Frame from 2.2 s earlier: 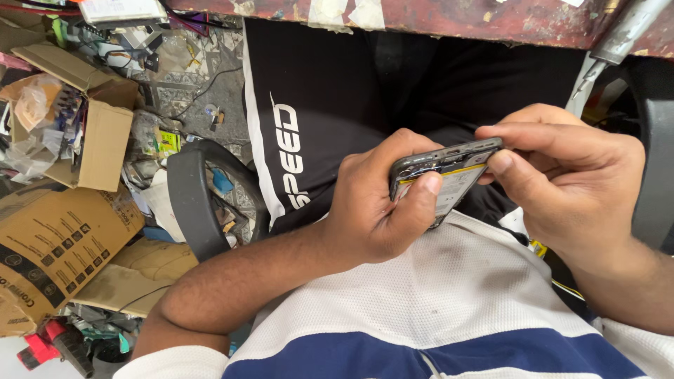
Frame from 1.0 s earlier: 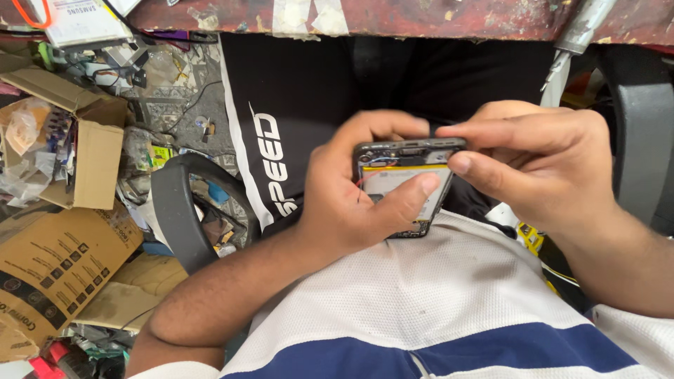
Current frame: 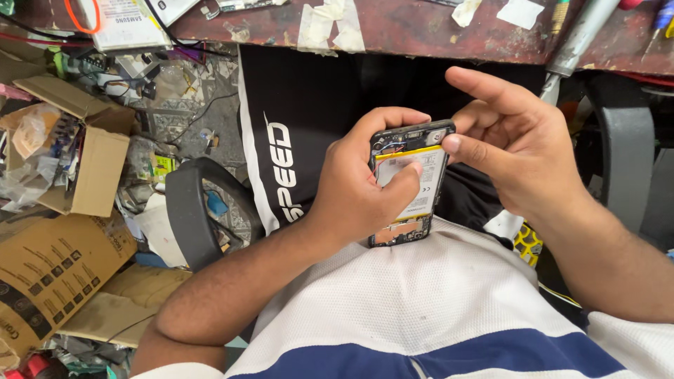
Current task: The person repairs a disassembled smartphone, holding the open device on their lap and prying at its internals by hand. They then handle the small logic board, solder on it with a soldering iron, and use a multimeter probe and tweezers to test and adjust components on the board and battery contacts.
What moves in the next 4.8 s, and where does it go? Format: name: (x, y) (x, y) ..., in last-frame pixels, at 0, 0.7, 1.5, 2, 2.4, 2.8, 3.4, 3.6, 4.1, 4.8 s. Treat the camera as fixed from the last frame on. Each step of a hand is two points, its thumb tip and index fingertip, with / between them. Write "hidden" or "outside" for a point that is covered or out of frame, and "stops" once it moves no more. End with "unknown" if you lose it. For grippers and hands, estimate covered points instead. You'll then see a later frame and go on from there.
open smartphone with exposed battery: (409, 184) (406, 185) (409, 184) (416, 188) (417, 184) (405, 143) (391, 188) (386, 192) (397, 206) (384, 190)
left hand: (415, 166)/(421, 124) (409, 149)/(423, 124) (414, 147)/(427, 129) (421, 159)/(435, 136) (424, 154)/(432, 122) (414, 158)/(408, 83) (389, 200)/(397, 117) (424, 220)/(402, 111) (418, 219)/(409, 145) (416, 194)/(391, 123)
right hand: (450, 145)/(453, 76) (447, 144)/(447, 79) (456, 151)/(450, 78) (452, 161)/(463, 84) (460, 149)/(496, 75) (477, 138)/(499, 47) (454, 192)/(432, 156) (451, 199)/(434, 158) (430, 193)/(431, 159) (427, 216)/(431, 205)

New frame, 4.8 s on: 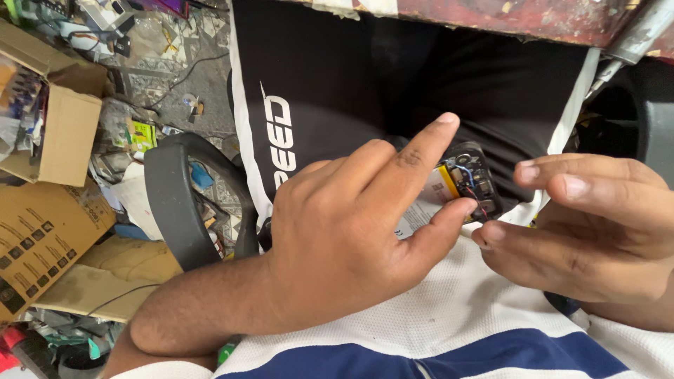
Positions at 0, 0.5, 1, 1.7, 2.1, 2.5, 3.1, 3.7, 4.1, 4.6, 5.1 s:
open smartphone with exposed battery: (427, 200) (417, 197) (413, 196) (428, 200) (426, 197) (429, 197) (427, 197) (419, 197) stops
left hand: (466, 206)/(446, 116) (431, 190)/(426, 114) (451, 183)/(428, 131) (446, 193)/(437, 129) (436, 193)/(439, 127) (451, 199)/(442, 130) (465, 191)/(443, 139) (460, 190)/(427, 146) (460, 195)/(427, 146) (452, 200)/(424, 139) (451, 199)/(428, 137)
right hand: (466, 227)/(480, 220) (465, 213)/(486, 215) (449, 209)/(474, 201) (479, 201)/(474, 170) (483, 198)/(477, 171) (484, 197)/(474, 172) (481, 200)/(474, 171) (467, 205)/(465, 165) (474, 208)/(472, 165) (479, 223)/(473, 176) (482, 218)/(474, 165)

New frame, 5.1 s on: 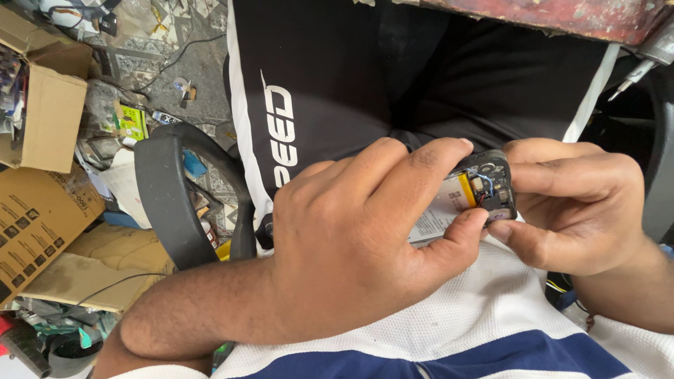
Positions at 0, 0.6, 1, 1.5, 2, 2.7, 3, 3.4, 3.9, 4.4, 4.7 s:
open smartphone with exposed battery: (439, 208) (435, 204) (436, 203) (441, 185) (439, 189) (456, 221) (455, 216) (452, 227) (453, 222) stops
left hand: (479, 212)/(460, 145) (478, 211)/(457, 145) (473, 211)/(451, 160) (486, 196)/(455, 169) (489, 194)/(446, 183) (478, 211)/(426, 210) (470, 209)/(425, 205) (468, 200)/(421, 200) (471, 204)/(426, 206) stops
right hand: (500, 225)/(496, 170) (501, 224)/(491, 170) (495, 199)/(484, 176) (495, 191)/(472, 163) (496, 182)/(475, 155) (500, 223)/(498, 145) (494, 224)/(489, 141) (498, 229)/(490, 147) (497, 229)/(485, 154) (495, 223)/(486, 148) (495, 223)/(489, 147)

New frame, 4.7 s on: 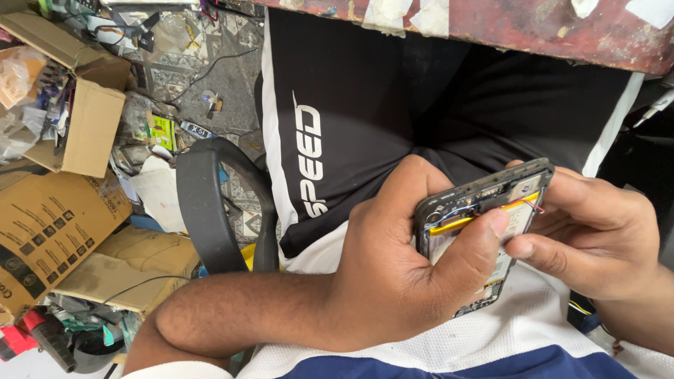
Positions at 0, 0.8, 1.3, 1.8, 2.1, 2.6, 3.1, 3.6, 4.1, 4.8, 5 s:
open smartphone with exposed battery: (479, 238) (475, 234) (475, 234) (475, 235) (473, 235) (472, 224) (471, 222) (468, 223) (467, 225) (472, 241) (480, 248)
left hand: (497, 229)/(456, 224) (507, 243)/(461, 219) (507, 243)/(457, 217) (511, 242)/(459, 215) (508, 241)/(455, 219) (505, 217)/(456, 201) (504, 210)/(464, 190) (506, 202)/(467, 188) (507, 207)/(463, 187) (513, 221)/(471, 198) (531, 237)/(488, 211)
right hand: (520, 244)/(513, 171) (515, 241)/(504, 181) (515, 238)/(503, 182) (515, 238)/(506, 179) (515, 239)/(502, 182) (512, 217)/(504, 153) (510, 211)/(506, 140) (507, 211)/(495, 143) (510, 218)/(505, 142) (553, 200)/(517, 147) (550, 210)/(519, 180)

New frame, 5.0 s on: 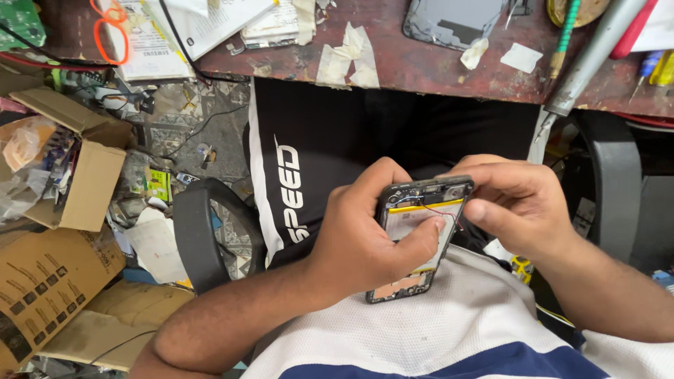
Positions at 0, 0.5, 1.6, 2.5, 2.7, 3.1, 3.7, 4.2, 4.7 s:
open smartphone with exposed battery: (417, 240) (434, 240) (386, 145) (357, 134) (368, 139) (403, 102) (431, 62) (436, 52) (421, 55)
grey phone back cover: (453, 20) (453, 20) (453, 20) outside outside outside stops
left hand: (441, 222)/(410, 206) (452, 242)/(431, 218) (377, 197)/(406, 99) (326, 178)/(348, 87) (340, 187)/(370, 100) (379, 141)/(442, 40) (427, 83)/(510, 0) (458, 72)/(495, 7) (552, 293)/(556, 224)
right hand: (469, 208)/(447, 188) (468, 218)/(457, 214) (533, 78)/(592, 0) outside outside (629, 54)/outside (511, 106)/(534, 73) (524, 99)/(572, 56) (489, 290)/(498, 275)

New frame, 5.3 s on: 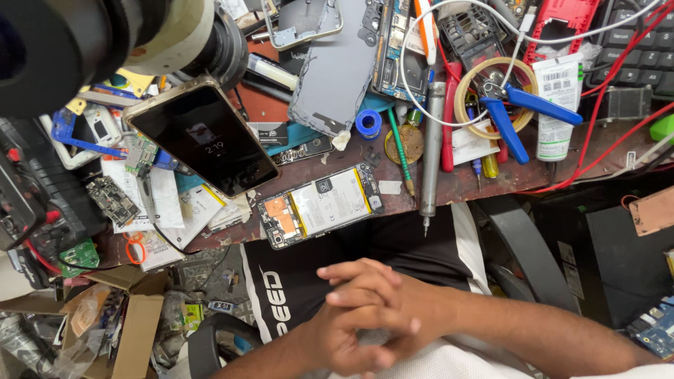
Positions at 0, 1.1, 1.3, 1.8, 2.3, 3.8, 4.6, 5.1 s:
left hand: (397, 371)/(409, 322) outside/(414, 315) outside/(410, 325) (369, 357)/(364, 290) (350, 346)/(340, 283) (344, 377)/(329, 318) (349, 372)/(339, 308) (77, 238)/(65, 254)
right hand: (372, 378)/(337, 327) (334, 339)/(342, 310) (332, 342)/(338, 313) (340, 321)/(342, 293) (344, 301)/(345, 273) (335, 305)/(331, 262) (348, 309)/(338, 258) (330, 345)/(291, 304)

